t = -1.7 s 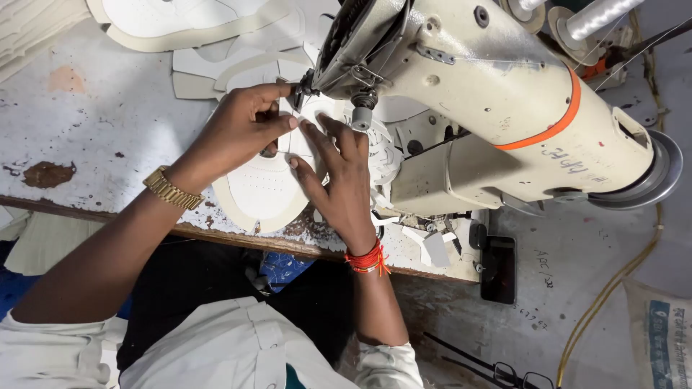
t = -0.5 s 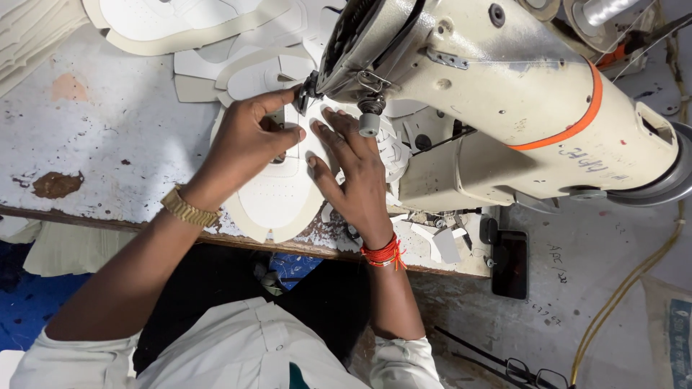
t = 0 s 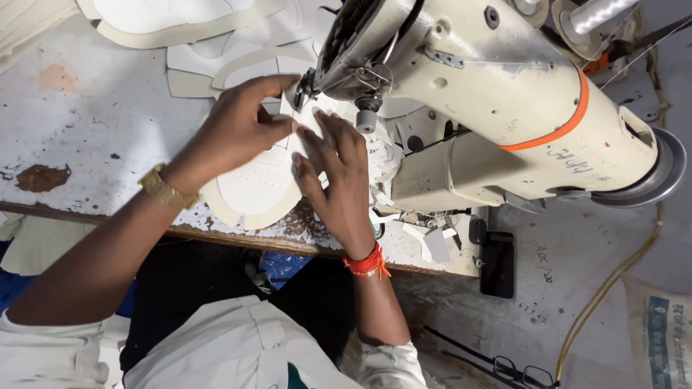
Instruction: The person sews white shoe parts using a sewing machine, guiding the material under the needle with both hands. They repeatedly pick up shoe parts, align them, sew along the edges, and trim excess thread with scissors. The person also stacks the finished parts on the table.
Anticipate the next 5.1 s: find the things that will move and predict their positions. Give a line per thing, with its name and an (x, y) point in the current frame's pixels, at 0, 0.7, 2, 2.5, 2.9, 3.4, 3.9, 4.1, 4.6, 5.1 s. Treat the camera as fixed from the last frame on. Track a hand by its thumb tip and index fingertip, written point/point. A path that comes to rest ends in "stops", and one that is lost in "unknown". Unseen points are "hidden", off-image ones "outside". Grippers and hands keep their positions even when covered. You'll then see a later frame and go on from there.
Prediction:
white shoe upper with beige border: (270, 173) (268, 174) (269, 168) (269, 156) (273, 144) (275, 128) (282, 103) (260, 126) (288, 156) (290, 156)
green thread snips: (377, 228) (377, 228) (377, 228) (377, 228) (377, 228) (377, 228) (377, 228) (377, 228) (377, 228) (367, 218)
metal sewing machine handwheel: (664, 173) (664, 173) (664, 173) (664, 173) (664, 173) (664, 173) (671, 168) (664, 176) (667, 189) (667, 189)
left hand: (295, 126)/(297, 78) (294, 139)/(290, 122) (290, 141)/(294, 128) (289, 130)/(285, 120) (296, 121)/(296, 101) (286, 122)/(306, 82) (302, 156)/(271, 89) (314, 182)/(281, 116) (356, 206)/(311, 141) (210, 234)/(212, 238)
right hand: (298, 161)/(303, 125) (297, 174)/(300, 139) (283, 189)/(294, 142) (282, 175)/(299, 129) (283, 167)/(303, 120) (336, 181)/(353, 144) outside (682, 137)/(665, 135) (596, 202)/(598, 197) (366, 224)/(375, 219)

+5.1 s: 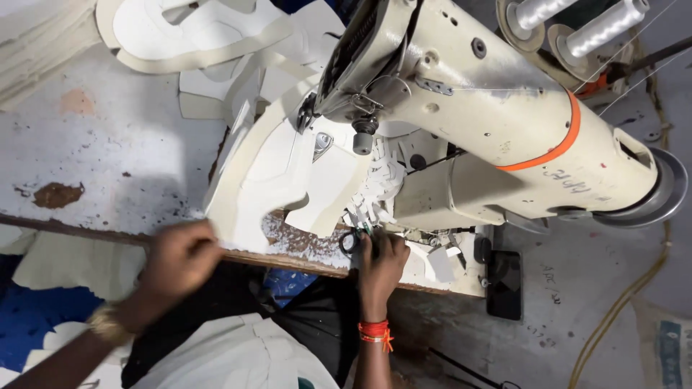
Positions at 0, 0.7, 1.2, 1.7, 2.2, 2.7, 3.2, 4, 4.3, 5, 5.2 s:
white shoe upper with beige border: (283, 168) (283, 168) (283, 168) (283, 168) (283, 168) (283, 168) (283, 168) (273, 176) (275, 171) (277, 137) (279, 130)
white shoe upper with beige border: (243, 113) (243, 113) (262, 175) (174, 165) (170, 169) (145, 132) (131, 102) (102, 40) stops
green thread snips: (368, 230) (374, 236) (367, 248) (319, 232) (256, 213) (250, 227) (352, 222) (357, 248) stops
left hand: (215, 245)/(216, 248) (235, 176)/(250, 127) (243, 152)/(255, 134) (155, 156)/(133, 151) (157, 175)/(131, 160) (109, 166)/(93, 149) unknown
right hand: (368, 237)/(378, 232) (373, 239)/(376, 237) (352, 245)/(366, 227) (311, 240)/(327, 212) (241, 213)/(254, 192) (231, 230)/(234, 215) (341, 223)/(358, 213) (294, 196)/(303, 173) (297, 186)/(306, 166) (307, 150)/(315, 131) (311, 141)/(321, 124)

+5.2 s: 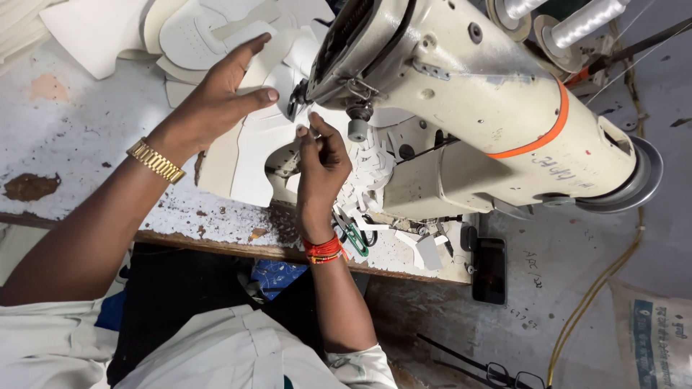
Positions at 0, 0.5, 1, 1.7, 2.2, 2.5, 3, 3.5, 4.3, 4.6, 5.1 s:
white shoe upper with beige border: (270, 119) (270, 108) (269, 101) (268, 88) (232, 138) (225, 143) (230, 169) (193, 169) (192, 179) stops
left hand: (278, 97)/(273, 37) (270, 118)/(270, 65) (279, 133)/(264, 76) (273, 118)/(244, 68) (299, 186)/(263, 129) (237, 198)/(225, 175) (142, 180)/(151, 168) (196, 217)/(186, 175) (199, 230)/(185, 188) stops
right hand: (304, 131)/(313, 113) (308, 119)/(307, 112) (320, 146)/(333, 125) (339, 144)/(365, 117) (327, 178)/(339, 157) (285, 207)/(295, 185) (250, 184)/(247, 170) (277, 198)/(273, 174) (263, 207)/(266, 183) stops

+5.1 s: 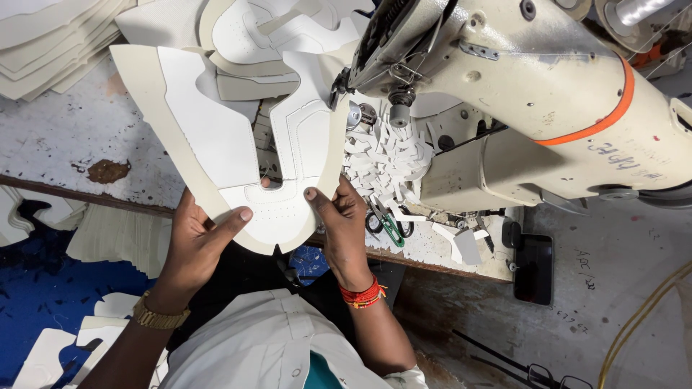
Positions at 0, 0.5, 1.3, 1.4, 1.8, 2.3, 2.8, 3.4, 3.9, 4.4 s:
white shoe upper with beige border: (243, 162) (244, 163) (244, 163) (244, 163) (244, 163) (244, 164) (241, 163) (241, 162) (242, 161) (274, 79)
left hand: (248, 213)/(236, 173) (250, 212)/(236, 171) (251, 214)/(237, 173) (250, 214)/(237, 174) (249, 214)/(236, 175) (250, 215)/(236, 174) (248, 213)/(234, 173) (247, 211)/(232, 171) (247, 209)/(232, 170) (168, 69)/(112, 23)
right hand: (309, 192)/(312, 172) (310, 191)/(312, 172) (309, 191)/(311, 169) (309, 192)/(309, 171) (307, 192)/(305, 175) (309, 192)/(304, 179) (305, 193)/(301, 182) (304, 193)/(300, 184) (304, 193)/(299, 181) (309, 212)/(301, 199)

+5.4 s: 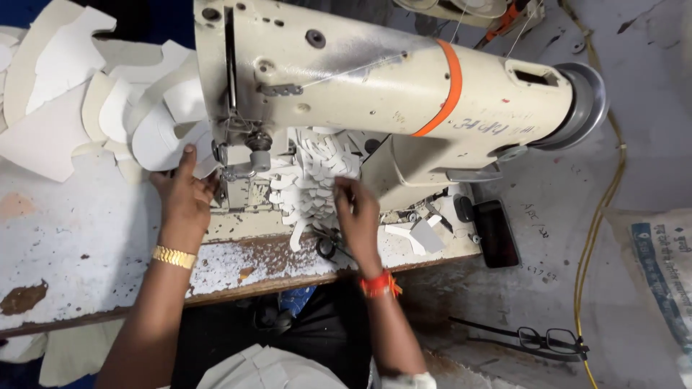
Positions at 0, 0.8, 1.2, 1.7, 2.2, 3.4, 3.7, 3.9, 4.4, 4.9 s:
white shoe upper with beige border: hidden hidden hidden hidden outside (114, 253) (139, 254) (142, 248) (130, 255) (150, 287)
small curved white strip: hidden hidden hidden (260, 244) (247, 256) (239, 248) (191, 248) (186, 247) (182, 247) (149, 279)
left hand: (192, 151)/(167, 149) (176, 243)/(135, 225) (183, 244)/(143, 222) (158, 238)/(136, 220) outside (126, 266)/(72, 244) (123, 245)/(75, 224) (109, 234)/(75, 217) (131, 231)/(104, 209) (140, 272)/(130, 247)
right hand: (338, 193)/(335, 178) (336, 149)/(336, 139) (336, 149)/(339, 140) (279, 242)/(273, 238) (256, 260)/(257, 254) (254, 257)/(257, 250) (215, 256)/(212, 251) (213, 254)/(211, 251) (214, 255)/(210, 251) (191, 276)/(183, 271)

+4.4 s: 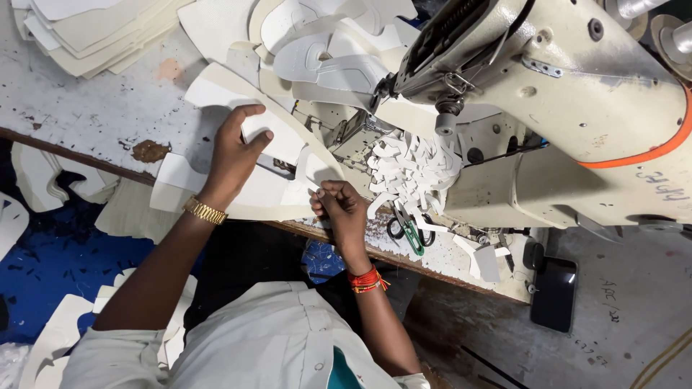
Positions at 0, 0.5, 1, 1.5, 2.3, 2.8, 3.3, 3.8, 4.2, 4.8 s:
white shoe upper with beige border: (265, 160) (270, 195) (269, 197) (273, 196) (293, 203) stops
small curved white strip: (302, 173) (272, 188) (274, 187) (276, 188) (289, 189) (291, 191) stops
left hand: (274, 139)/(265, 109) (267, 178)/(270, 152) (278, 181)/(276, 168) (279, 181)/(278, 162) (290, 181)/(290, 163) (290, 184)/(292, 165) (290, 183)/(292, 164) (291, 182)/(295, 165) (291, 183)/(295, 166) (294, 186)/(298, 169)
right hand: (324, 193)/(322, 187) (304, 202)/(300, 194) (304, 198)/(302, 194) (303, 198)/(300, 196) (311, 207)/(312, 159) (311, 207)/(312, 159) (310, 207)/(311, 158) (314, 210)/(315, 158) stops

